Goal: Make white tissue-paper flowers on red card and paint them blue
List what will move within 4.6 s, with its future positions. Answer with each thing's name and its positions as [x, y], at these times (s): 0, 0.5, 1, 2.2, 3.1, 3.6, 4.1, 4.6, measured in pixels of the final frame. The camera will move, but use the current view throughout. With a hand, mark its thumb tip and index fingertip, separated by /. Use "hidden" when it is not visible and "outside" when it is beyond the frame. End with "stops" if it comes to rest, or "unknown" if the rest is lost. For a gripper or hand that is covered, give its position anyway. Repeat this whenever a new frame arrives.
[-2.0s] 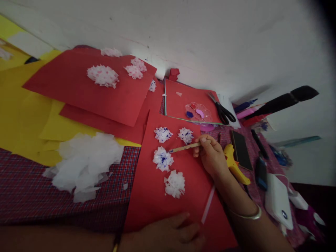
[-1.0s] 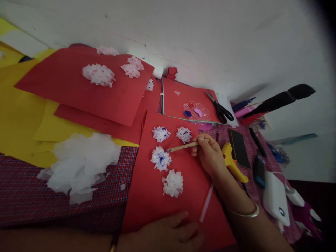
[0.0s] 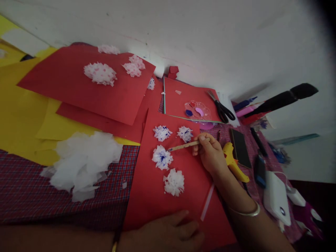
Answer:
thin wooden paintbrush: [184, 146] [193, 142] [216, 132] [196, 144] [206, 117] [210, 162] [200, 179] [194, 177]
left hand: outside/[202, 247] outside outside outside outside/[191, 250] outside stops
right hand: [199, 136]/[197, 140] [212, 132]/[205, 137] [243, 127]/[237, 135] [218, 133]/[209, 139] [218, 118]/[216, 120] [228, 145]/[225, 154] [219, 164]/[212, 172] [216, 164]/[208, 171]

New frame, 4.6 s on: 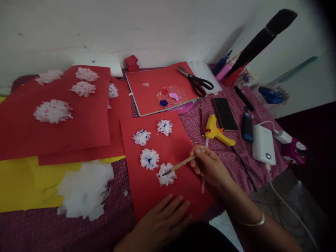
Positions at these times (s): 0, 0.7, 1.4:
thin wooden paintbrush: [180, 165] [182, 158] [192, 160]
right hand: [195, 148]/[192, 154] [197, 145]/[194, 150] [211, 153]/[206, 156]

